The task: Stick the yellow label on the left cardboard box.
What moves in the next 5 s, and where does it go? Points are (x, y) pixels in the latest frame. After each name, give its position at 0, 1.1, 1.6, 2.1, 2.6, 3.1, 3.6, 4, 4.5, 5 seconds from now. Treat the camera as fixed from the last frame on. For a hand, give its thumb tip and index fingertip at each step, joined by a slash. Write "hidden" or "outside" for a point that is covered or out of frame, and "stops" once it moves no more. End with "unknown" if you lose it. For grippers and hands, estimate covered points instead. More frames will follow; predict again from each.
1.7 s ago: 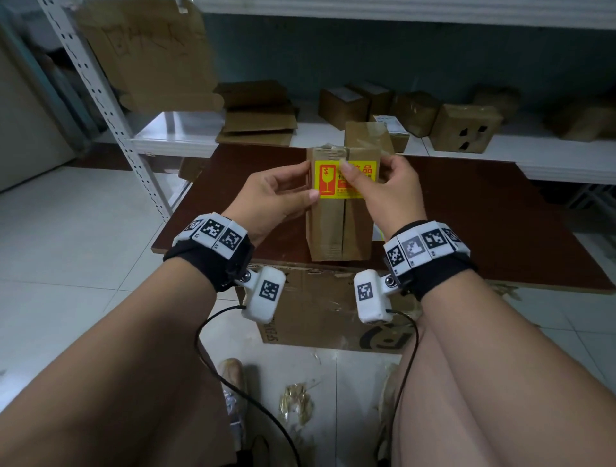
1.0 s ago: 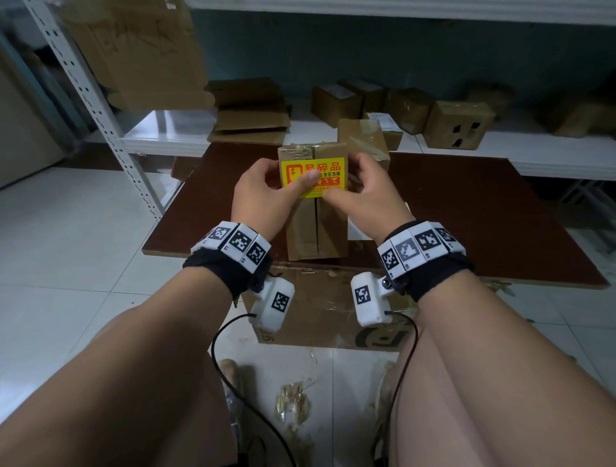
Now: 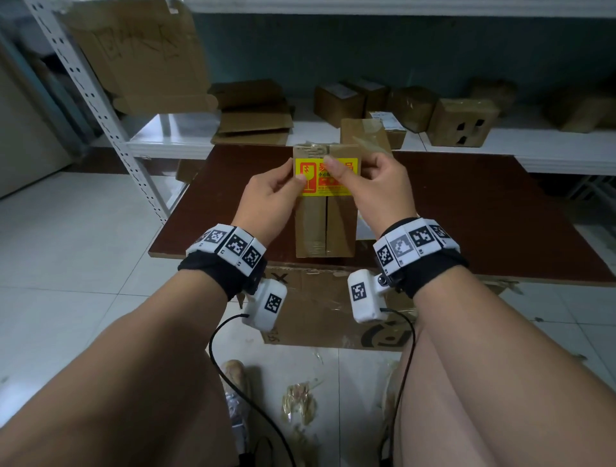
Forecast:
cardboard box with yellow label: (326, 201) (323, 200) (326, 198) (324, 202) (321, 202) (317, 200) (309, 199) (310, 200) (318, 202) (317, 202)
left hand: (300, 172)/(312, 162) (328, 190)/(313, 169) (315, 172)/(306, 162) (314, 162)/(298, 166) (307, 156)/(297, 165) (298, 153)/(310, 167) (286, 146)/(300, 176) (276, 150)/(296, 179) (289, 151)/(297, 172) (294, 153)/(299, 165)
right hand: (328, 156)/(344, 160) (348, 148)/(346, 166) (324, 181)/(348, 156) (319, 194)/(349, 156) (323, 192)/(348, 161) (323, 183)/(341, 159) (322, 171)/(335, 154) (321, 173)/(337, 162) (318, 173)/(331, 163) (326, 162)/(335, 163)

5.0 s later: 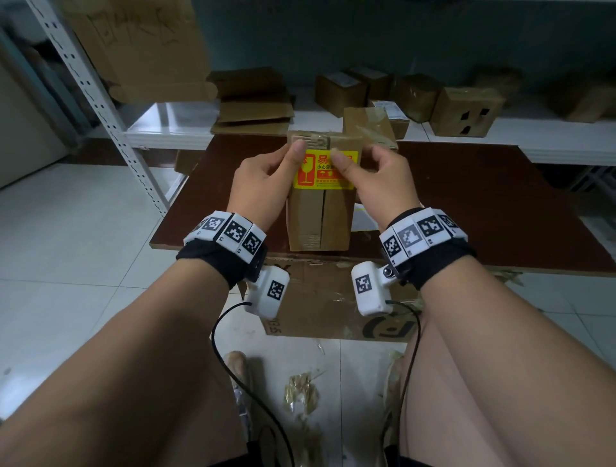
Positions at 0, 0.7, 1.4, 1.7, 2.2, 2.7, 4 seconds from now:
cardboard box with yellow label: (321, 192) (329, 187) (337, 186) (327, 185) (318, 181) (310, 181) (297, 158)
left hand: (299, 141)/(303, 153) (311, 167)/(311, 154) (306, 190)/(313, 156) (315, 166)/(315, 159) (320, 170)/(296, 161) (308, 161)/(278, 128) (273, 146)/(275, 162)
right hand: (331, 150)/(340, 152) (357, 136)/(345, 157) (336, 150)/(356, 147) (321, 186)/(354, 150) (319, 180)/(348, 157) (304, 189)/(322, 165) (320, 148)/(316, 171)

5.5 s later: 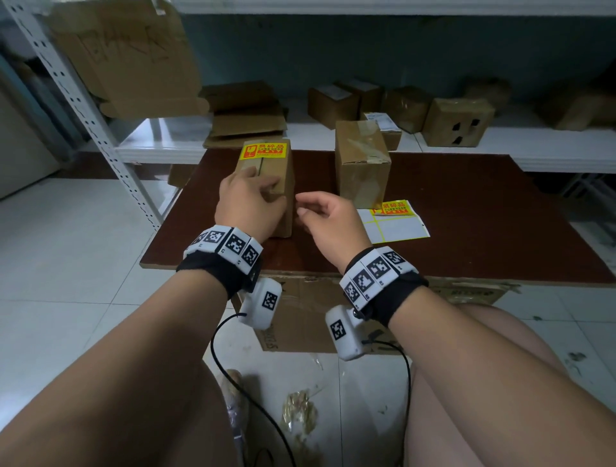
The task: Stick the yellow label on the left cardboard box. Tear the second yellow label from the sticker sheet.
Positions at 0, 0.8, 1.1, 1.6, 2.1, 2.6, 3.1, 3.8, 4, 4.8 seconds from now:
cardboard box with yellow label: (267, 183) (241, 173) stops
taped plain cardboard box: (362, 163) (362, 163) (367, 155) (366, 152) (318, 181) (300, 196) stops
white sticker sheet: (391, 221) (391, 221) (391, 221) (391, 221) (391, 221) (391, 221) (377, 220) (388, 180) (370, 174) (347, 191)
yellow fragile label: (391, 208) (391, 208) (391, 208) (391, 208) (391, 208) (386, 208) (382, 209) (401, 165) (400, 164) (365, 235)
left hand: (284, 195)/(275, 175) (304, 147)/(302, 133) (326, 152)/(330, 151) (327, 155)/(346, 150) (282, 172)/(292, 170) (288, 173)/(288, 161) (370, 222)/(371, 211) (385, 168)/(372, 191) (379, 169)/(378, 169) (350, 204)/(337, 181)
right hand: (301, 209)/(293, 197) (353, 175)/(347, 169) (393, 155)/(393, 146) (383, 152)/(373, 159) (343, 175)/(340, 195) (358, 185)/(351, 194) (393, 201)/(410, 209) (408, 171)/(415, 169) (407, 174)/(410, 161) (368, 199)/(370, 210)

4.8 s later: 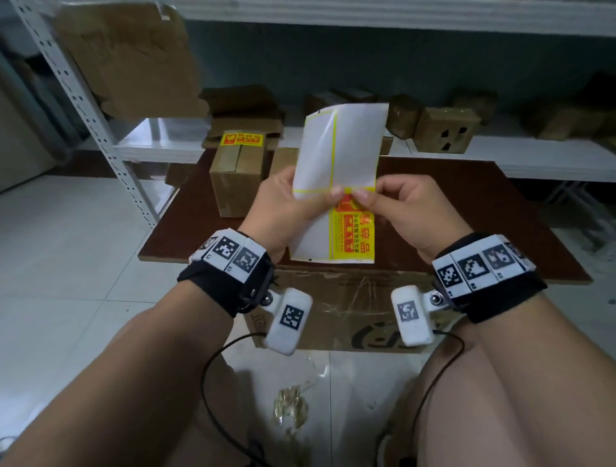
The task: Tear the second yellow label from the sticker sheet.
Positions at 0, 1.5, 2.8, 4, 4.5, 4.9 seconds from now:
white sticker sheet: (337, 185) (420, 189) (403, 193) (390, 192) (391, 193) (394, 190)
yellow fragile label: (353, 226) (384, 191) (361, 190) hidden (355, 196) (356, 190)
left hand: (341, 199)/(329, 178) (371, 200)/(379, 183) (345, 194)/(358, 186) (357, 189)/(352, 201) (348, 188)/(346, 206) (347, 187)/(349, 197)
right hand: (357, 195)/(359, 205) (388, 191)/(381, 192) (365, 196)/(364, 191) (354, 198)/(354, 198) (357, 201)/(355, 201) (360, 196)/(356, 194)

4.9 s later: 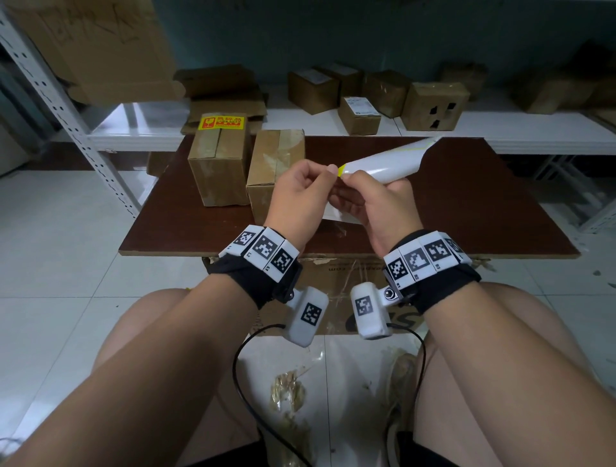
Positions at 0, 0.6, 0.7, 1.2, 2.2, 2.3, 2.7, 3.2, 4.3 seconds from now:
white sticker sheet: (381, 170) (379, 161) (383, 162) (382, 151) (378, 146) (369, 143) (384, 154) (380, 150) (369, 138)
left hand: (332, 168)/(334, 179) (331, 173)/(337, 174) (332, 174)/(339, 171) (331, 166)/(342, 176) (331, 171)/(335, 179) (332, 173)/(338, 181) (339, 177)/(345, 176) (333, 175)/(339, 180) (334, 180)/(343, 190)
right hand: (346, 178)/(342, 176) (349, 168)/(337, 173) (352, 168)/(343, 173) (347, 169)/(336, 183) (346, 168)/(338, 182) (347, 168)/(341, 184) (349, 172)/(342, 178) (345, 172)/(337, 178) (342, 168)/(340, 188)

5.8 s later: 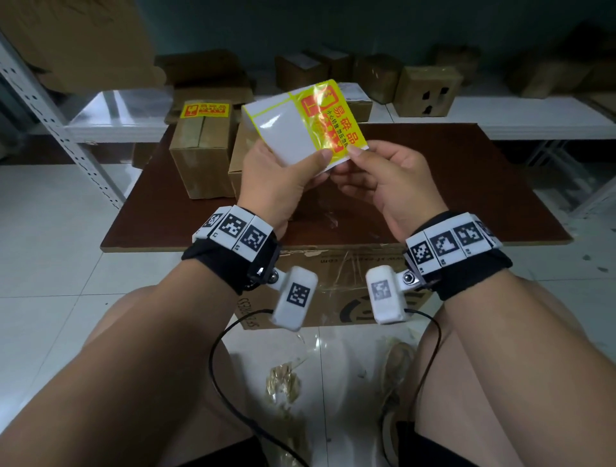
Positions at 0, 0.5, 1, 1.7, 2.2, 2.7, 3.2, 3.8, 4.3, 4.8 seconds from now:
white sticker sheet: (304, 125) (312, 133) (367, 126) (335, 189) (376, 158) (363, 148) (341, 177) (338, 168) (343, 169) (344, 165)
yellow fragile label: (329, 119) (334, 127) (347, 131) hidden hidden (337, 163) (333, 165) (330, 164) stops
left hand: (328, 156)/(314, 133) (323, 140)/(260, 110) (324, 143)/(333, 135) (339, 156)/(341, 160) (337, 155)/(341, 157) (331, 152)/(335, 162) (325, 148)/(332, 157) (324, 145)/(329, 154) (315, 145)/(323, 153) (312, 145)/(319, 153)
right hand: (351, 151)/(343, 155) (355, 150)/(347, 147) (357, 149)/(344, 143) (348, 162)/(338, 168) (346, 155)/(339, 170) (345, 163)/(339, 171) (348, 160)/(340, 164) (353, 158)/(346, 161) (357, 157)/(349, 158) (362, 158)/(353, 160)

